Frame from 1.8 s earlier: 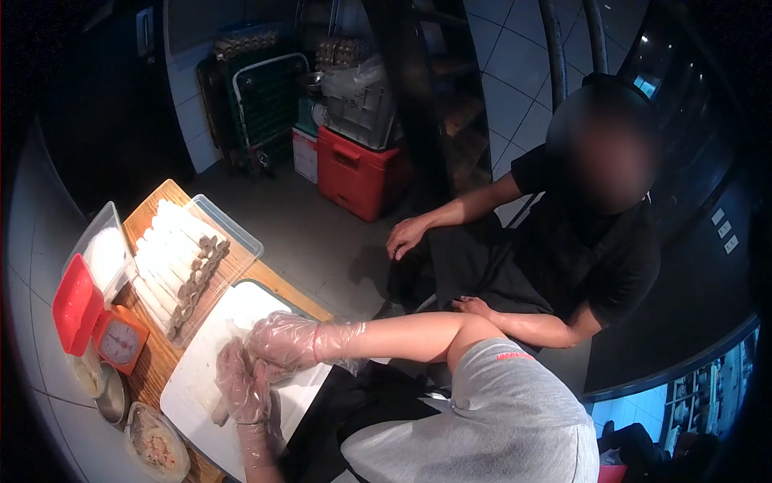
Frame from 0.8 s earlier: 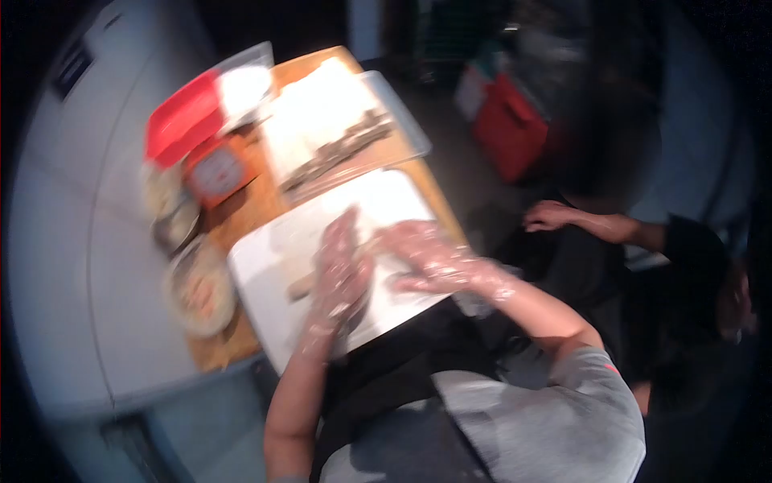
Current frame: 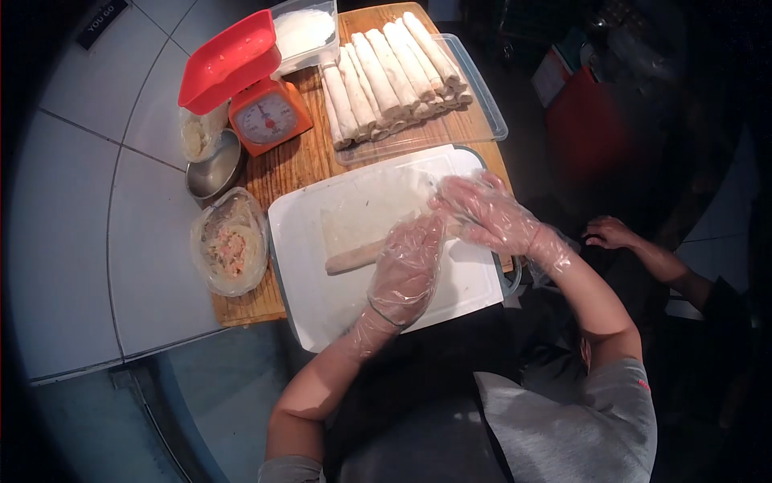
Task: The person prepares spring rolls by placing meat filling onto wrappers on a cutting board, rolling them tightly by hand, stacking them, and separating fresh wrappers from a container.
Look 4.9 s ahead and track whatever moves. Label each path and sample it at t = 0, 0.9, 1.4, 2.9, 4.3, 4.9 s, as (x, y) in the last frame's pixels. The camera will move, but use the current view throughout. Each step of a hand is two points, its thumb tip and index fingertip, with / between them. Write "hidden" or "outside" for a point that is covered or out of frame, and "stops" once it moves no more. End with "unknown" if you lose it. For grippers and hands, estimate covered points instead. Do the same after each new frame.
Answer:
spring roll: (384, 245) (385, 229) (377, 228) (422, 244) (397, 257) (399, 258)
left hand: (427, 258)/(437, 214) (411, 269)/(399, 221) (403, 241)/(404, 214) (340, 293)/(353, 261) (340, 263)/(340, 231) (340, 280)/(339, 236)
right hand: (456, 239)/(436, 195) (442, 210)/(448, 208) (431, 224)/(417, 212) (202, 221)/(212, 191) (477, 266)/(450, 243) (450, 232)/(424, 192)

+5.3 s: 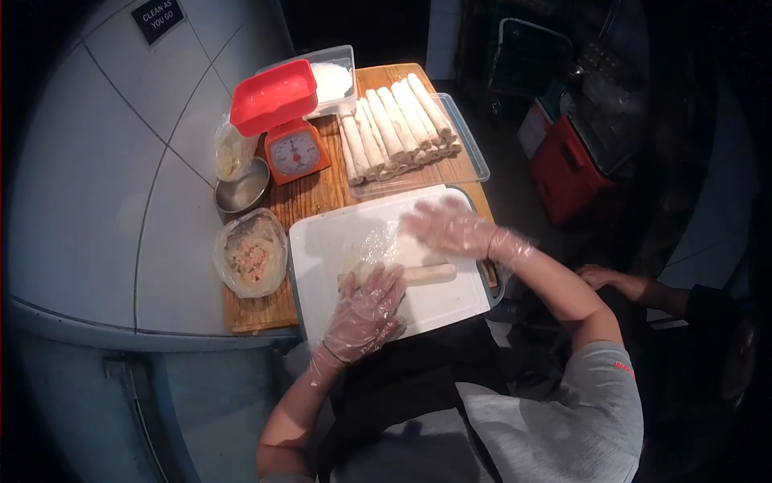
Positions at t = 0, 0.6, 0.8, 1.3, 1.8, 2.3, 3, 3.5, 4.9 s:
spring roll: (401, 277) (396, 272) (393, 262) (400, 255) (392, 242) (396, 231) (400, 221) (383, 214) (442, 165)
left hand: (393, 321)/(399, 281) (397, 291)/(399, 267) (405, 284)/(406, 258) (390, 277)/(398, 251) (401, 270)/(399, 237) (389, 254)/(390, 222) (389, 232)/(386, 187) (350, 230)/(355, 197) (370, 162)/(376, 152)
right hand: (427, 249)/(408, 222) (438, 275)/(430, 261) (427, 268)/(420, 254) (422, 259)/(417, 245) (410, 248)/(408, 239) (407, 234)/(406, 227) (433, 227)/(426, 208) (419, 221)/(407, 200) (447, 203)/(443, 172)

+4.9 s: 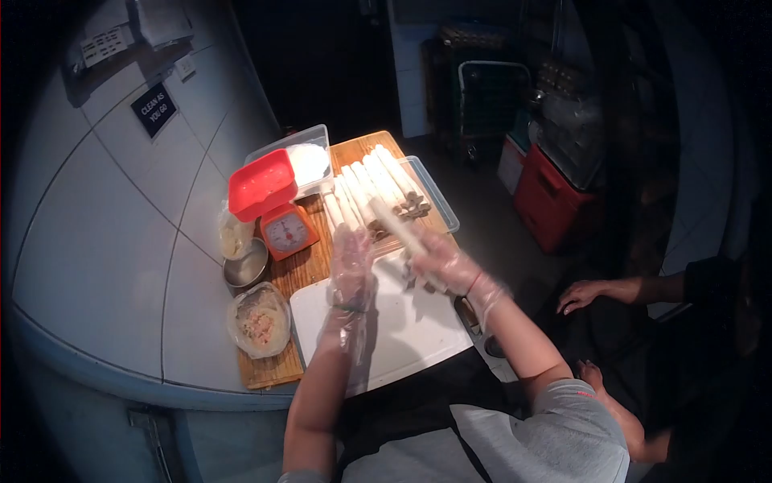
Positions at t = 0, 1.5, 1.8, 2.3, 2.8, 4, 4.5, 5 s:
spring roll: (398, 229) (421, 188) stops
round spring roll wrapper: hidden hidden hidden hidden hidden hidden (288, 154) (270, 114)
clear plastic filling bag: (259, 321) (259, 321) (259, 321) (255, 307) hidden (260, 313) (260, 313) (253, 307)
left hand: (342, 236)/(349, 225) (201, 270)/(216, 282) (229, 268)/(238, 264) (213, 280)/(224, 296) unknown
right hand: (413, 259)/(408, 233) (414, 249)/(407, 248) (327, 172)/(322, 173) (283, 188)/(281, 183) (296, 171)/(295, 147) (277, 155)/(277, 156) (277, 160)/(280, 160) (271, 93)/(267, 83)

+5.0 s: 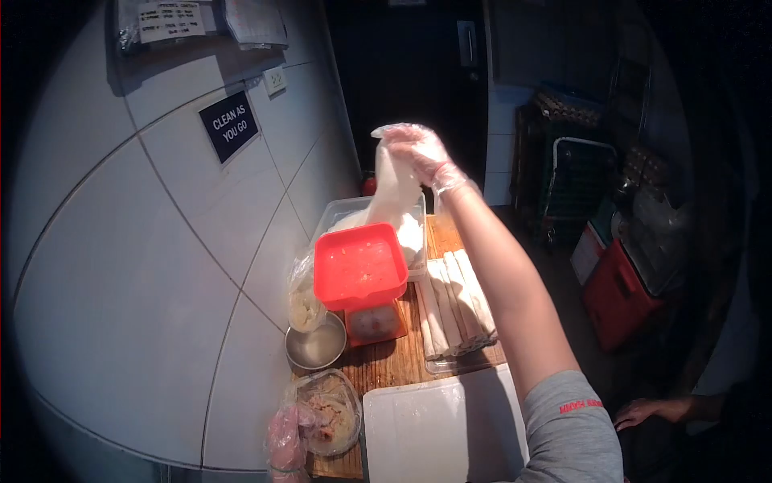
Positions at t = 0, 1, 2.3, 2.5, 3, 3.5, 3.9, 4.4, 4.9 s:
round spring roll wrapper: (393, 187) outside outside stops
clear plastic filling bag: (327, 413) (321, 443) (324, 433) (325, 445) outside outside outside (434, 465) (432, 446)
portion of meat filling: (323, 419) (323, 419) (325, 418) (333, 436) (395, 452) (457, 456) (462, 465) (439, 428) (452, 416)
left hand: (290, 406)/(303, 421) (419, 436)/(413, 386) (314, 396)/(307, 390) (299, 399)/(308, 387) (367, 422)/(376, 395) (431, 418)/(438, 395) (433, 422)/(445, 401) (424, 429)/(409, 413) (408, 373)/(421, 368)
right hand: (388, 150)/(384, 135) (486, 355)/(456, 315) (354, 419)/(355, 389) (333, 411)/(330, 400) (403, 415)/(391, 397) (464, 406)/(460, 388) (468, 435)/(468, 425) (445, 416)/(439, 410) (444, 428)/(436, 405)

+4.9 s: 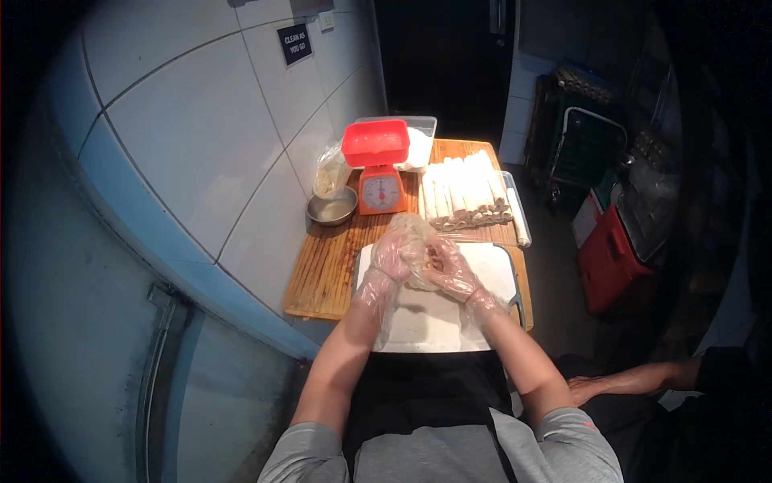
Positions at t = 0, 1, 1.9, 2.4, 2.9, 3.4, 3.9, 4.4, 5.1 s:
clear plastic filling bag: (410, 250) (438, 242) (409, 241) (427, 244) (417, 247) (390, 236) (325, 277) (303, 245) (302, 261)
portion of meat filling: (432, 260) (461, 259) (450, 287) (483, 275) (473, 272) (485, 271) (499, 269) (532, 271) (447, 302)
left hand: (402, 222)/(412, 219) (410, 194)/(429, 191) (379, 221)/(397, 213) (407, 246)/(407, 226) (402, 232)/(401, 220) (370, 227)/(372, 212) (324, 276)/(318, 257) (309, 269)/(310, 250) (418, 269)/(404, 245)
right hand: (424, 267)/(420, 247) (451, 251)/(452, 238) (460, 246)/(434, 249) (471, 248)/(461, 229) (470, 250)/(468, 246) (481, 242)/(483, 238) (513, 242)/(498, 244) (549, 248)/(538, 246) (486, 234)/(482, 231)

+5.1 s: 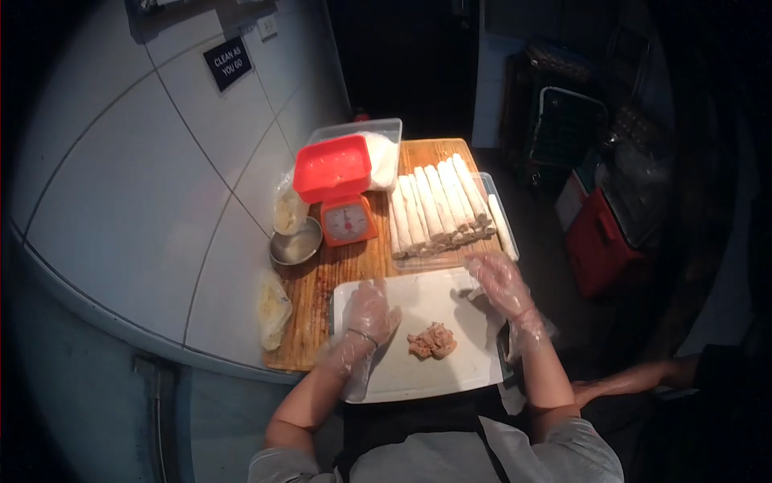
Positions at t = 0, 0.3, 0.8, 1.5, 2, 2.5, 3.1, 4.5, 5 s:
portion of meat filling: (432, 342) (432, 342) (431, 339) (431, 333) (423, 346) (422, 353) (416, 350) (388, 352) (390, 355)
left hand: (397, 309)/(378, 283) (398, 304)/(388, 298) (390, 300)/(389, 294) (388, 357)/(375, 317) (415, 371)/(409, 325) (419, 366)/(424, 339) (409, 365)/(414, 348) (383, 373)/(377, 342) (363, 366)/(359, 346)
right hand: (469, 271)/(464, 264) (459, 294)/(458, 287) (459, 307)/(452, 277) (470, 336)/(484, 301) (427, 364)/(422, 323) (433, 356)/(429, 340) (423, 359)/(419, 349) (390, 362)/(396, 352) (389, 360)/(398, 353)

